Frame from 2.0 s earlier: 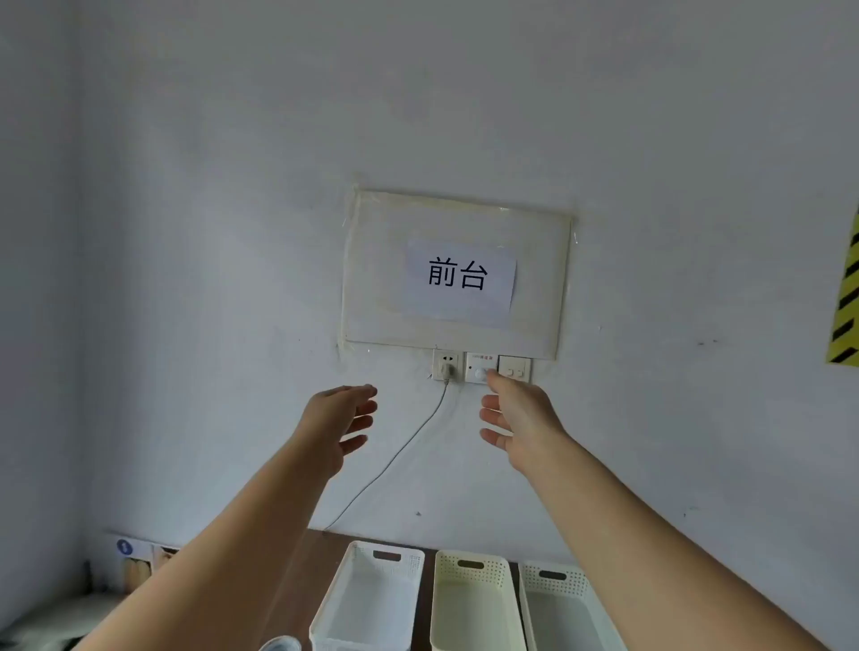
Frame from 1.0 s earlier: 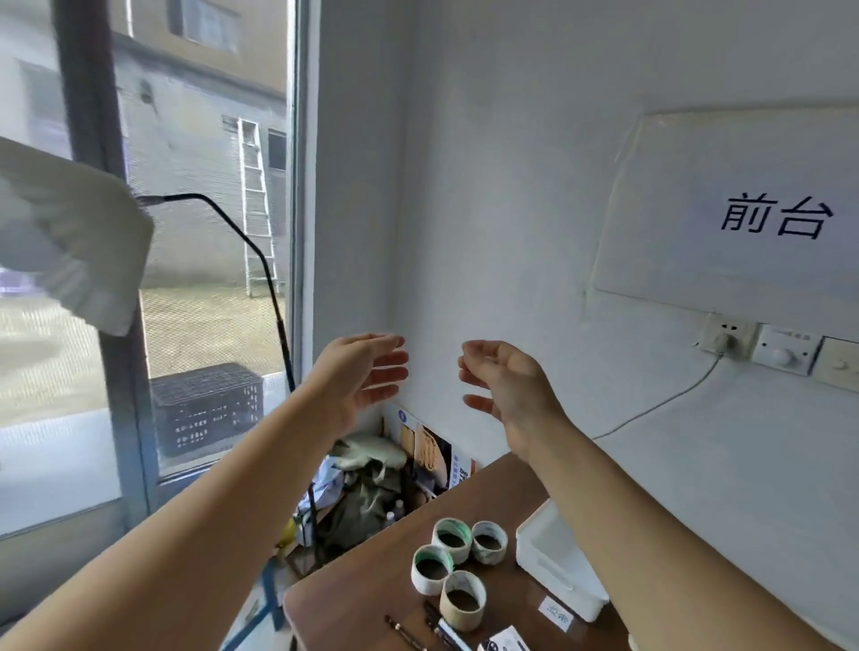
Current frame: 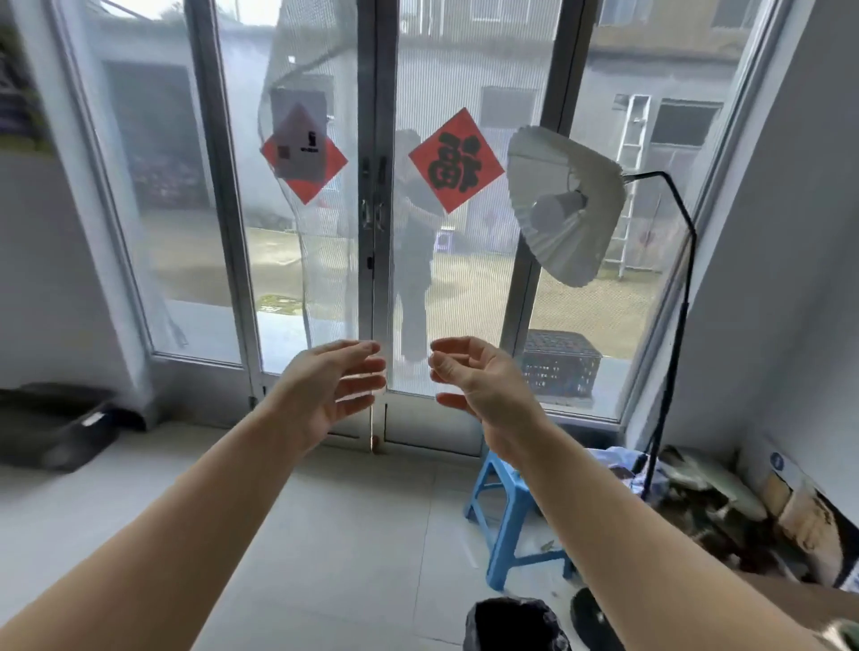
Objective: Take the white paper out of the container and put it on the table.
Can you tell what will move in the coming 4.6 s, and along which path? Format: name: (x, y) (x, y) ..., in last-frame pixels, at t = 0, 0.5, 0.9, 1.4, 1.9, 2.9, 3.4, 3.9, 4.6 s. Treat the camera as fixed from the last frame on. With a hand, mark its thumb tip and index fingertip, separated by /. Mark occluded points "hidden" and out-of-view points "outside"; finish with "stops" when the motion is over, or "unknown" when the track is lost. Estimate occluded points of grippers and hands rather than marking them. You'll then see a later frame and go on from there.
left hand: (369, 346)/(383, 353) (108, 346)/(120, 350) outside/(1, 349) outside/(10, 309) outside/(2, 299) outside outside outside outside
right hand: (432, 358)/(428, 350) (177, 337)/(179, 339) (70, 330)/(69, 334) (59, 293)/(60, 298) (51, 288)/(52, 295) (9, 266)/(10, 269) (6, 261)/(6, 263) outside outside

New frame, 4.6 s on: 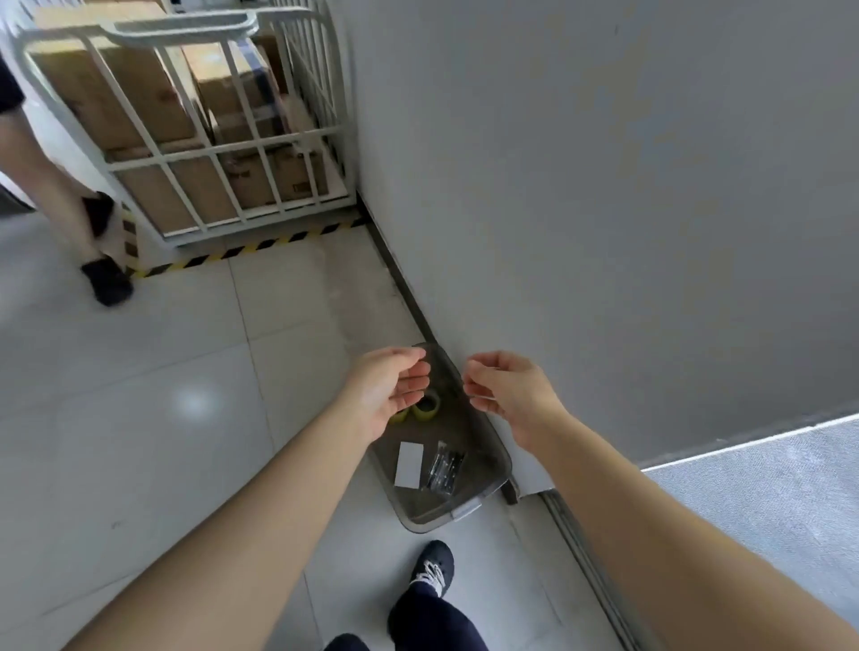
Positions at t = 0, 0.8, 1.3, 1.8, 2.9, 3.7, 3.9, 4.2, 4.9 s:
white paper stack: (409, 464) (409, 464) (409, 464) (411, 463) (437, 380) (510, 344) (539, 358) (606, 408) outside
left hand: (415, 356)/(426, 356) (418, 395)/(422, 396) (410, 449)/(409, 448) (408, 460)/(400, 466) (422, 372)/(428, 358) (492, 319)/(500, 310) (522, 330)/(532, 318) (586, 369)/(600, 357) outside
right hand: (470, 365)/(466, 364) (442, 401)/(440, 402) (426, 451)/(420, 449) (422, 467)/(415, 464) (451, 383)/(454, 376) (533, 357)/(540, 345) (563, 377)/(573, 367) (633, 434)/(647, 423) outside

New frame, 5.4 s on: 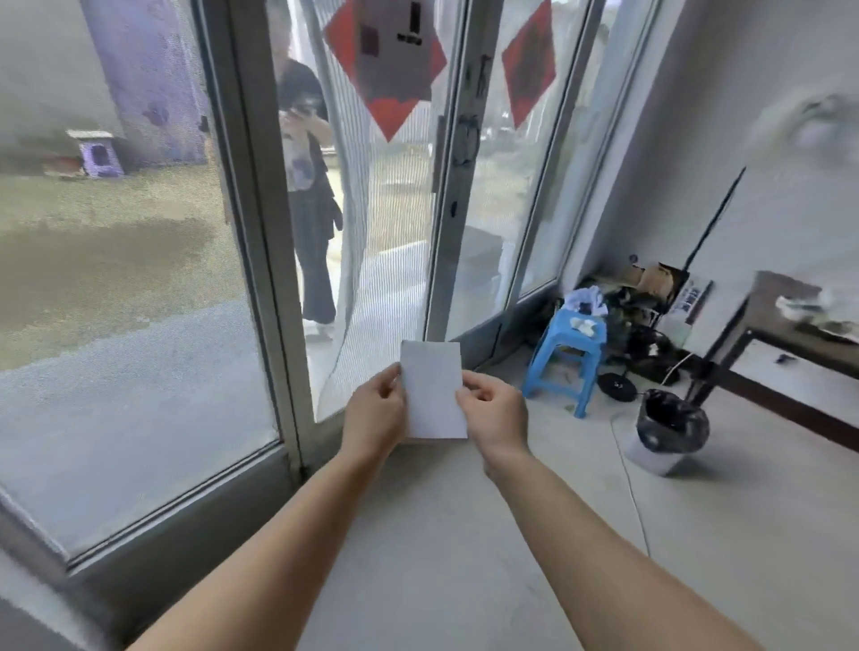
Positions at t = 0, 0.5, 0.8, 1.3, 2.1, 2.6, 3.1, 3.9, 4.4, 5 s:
white paper stack: (432, 391) (607, 392) (700, 389) (821, 382) outside outside outside outside outside outside
left hand: (399, 381)/(409, 358) (594, 378)/(628, 361) (689, 367)/(698, 344) (810, 347)/(821, 332) outside outside outside outside outside outside
right hand: (457, 392)/(449, 380) (648, 392)/(645, 380) (750, 387)/(747, 377) outside outside outside outside outside outside outside

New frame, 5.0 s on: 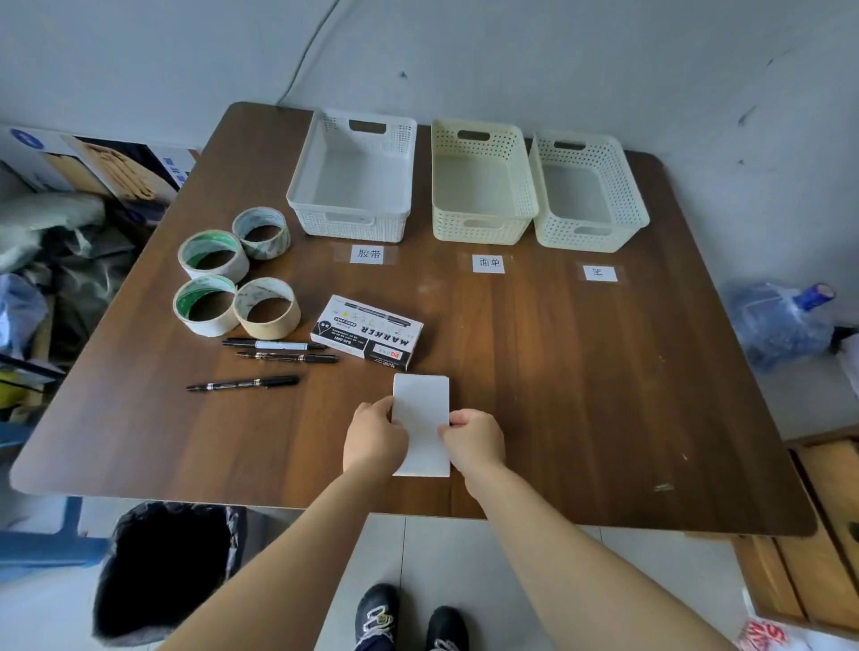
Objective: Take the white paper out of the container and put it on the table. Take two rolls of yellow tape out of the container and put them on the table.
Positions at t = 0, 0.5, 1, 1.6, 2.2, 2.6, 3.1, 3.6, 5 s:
left hand: (392, 415)/(388, 392) (379, 418)/(395, 427) (356, 360)/(365, 354) outside/(32, 494) unknown
right hand: (444, 421)/(448, 412) (451, 411)/(449, 403) (412, 347)/(411, 336) (114, 444)/(110, 423) unknown

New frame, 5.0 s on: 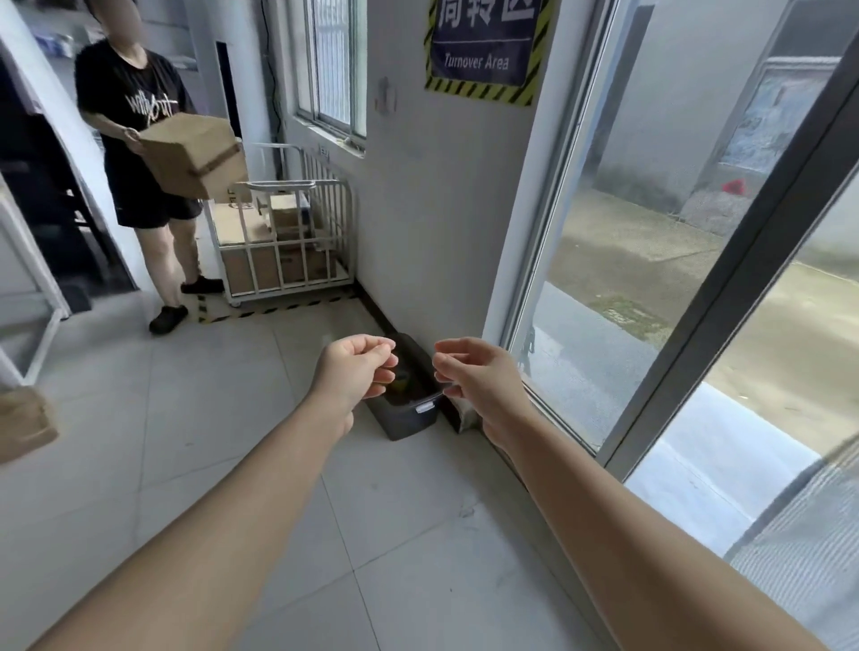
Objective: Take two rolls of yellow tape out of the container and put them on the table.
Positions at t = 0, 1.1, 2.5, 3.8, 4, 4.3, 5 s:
left hand: (382, 345)/(394, 346) (388, 245)/(394, 247) (382, 239)/(385, 240) (384, 321)/(386, 318) (382, 337)/(385, 335) (381, 356)/(381, 359) (376, 372)/(374, 372)
right hand: (434, 354)/(432, 346) (409, 245)/(408, 244) (396, 237)/(396, 236) (397, 321)/(396, 321) (398, 336)/(398, 337) (402, 354)/(402, 356) (405, 369)/(411, 370)

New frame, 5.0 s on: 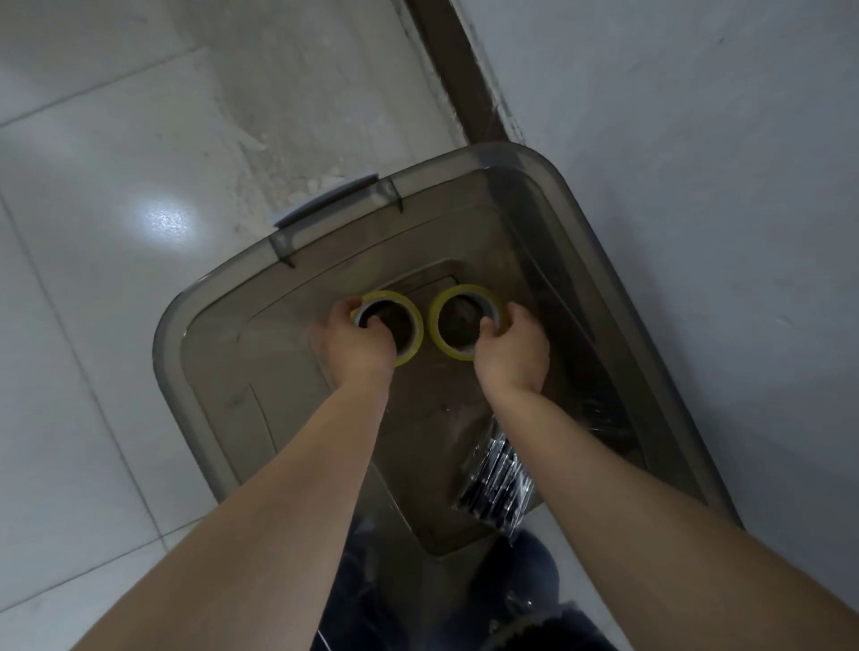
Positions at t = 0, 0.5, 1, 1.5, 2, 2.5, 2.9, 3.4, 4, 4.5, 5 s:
stacked yellow tape rolls: (388, 328) (378, 335) (377, 338) (380, 336) (381, 373) (377, 384) (349, 412) hidden hidden hidden hidden
stacked yellow tape rolls: (466, 322) (453, 323) (451, 323) (447, 325) (443, 348) (457, 350) (523, 347) hidden hidden hidden hidden
left hand: (365, 316)/(357, 302) (361, 330)/(347, 311) (365, 330)/(352, 311) (344, 305)/(352, 314) (359, 325)/(356, 338) (356, 345)/(347, 335) (288, 343)/(270, 303) unknown
right hand: (490, 314)/(515, 297) (475, 323)/(492, 306) (464, 309)/(479, 287) (470, 279)/(472, 289) (435, 299)/(456, 307) (447, 311)/(475, 295) (521, 282)/(568, 235) unknown

